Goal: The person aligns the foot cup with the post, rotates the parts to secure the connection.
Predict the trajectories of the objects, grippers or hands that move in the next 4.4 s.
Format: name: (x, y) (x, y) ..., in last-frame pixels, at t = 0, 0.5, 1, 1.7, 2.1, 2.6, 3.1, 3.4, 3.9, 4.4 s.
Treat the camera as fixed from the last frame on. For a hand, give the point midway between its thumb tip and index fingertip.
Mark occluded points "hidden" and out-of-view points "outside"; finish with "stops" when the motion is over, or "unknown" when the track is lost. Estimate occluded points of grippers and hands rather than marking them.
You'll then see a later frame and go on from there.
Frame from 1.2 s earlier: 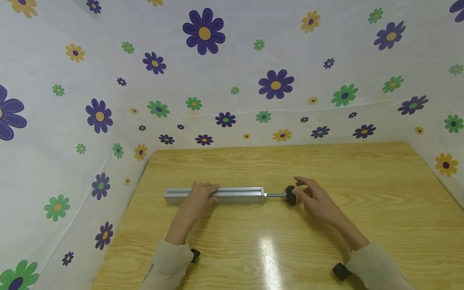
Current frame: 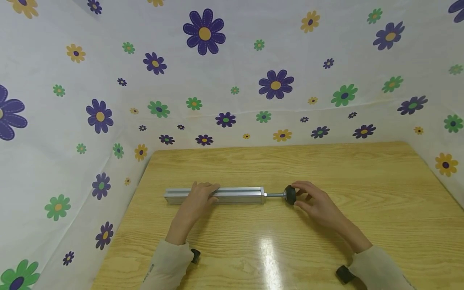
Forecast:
right hand: (292, 193) (292, 190) (293, 188) (295, 184) (292, 193) (291, 193) (292, 191) (292, 189) (293, 186) (292, 192)

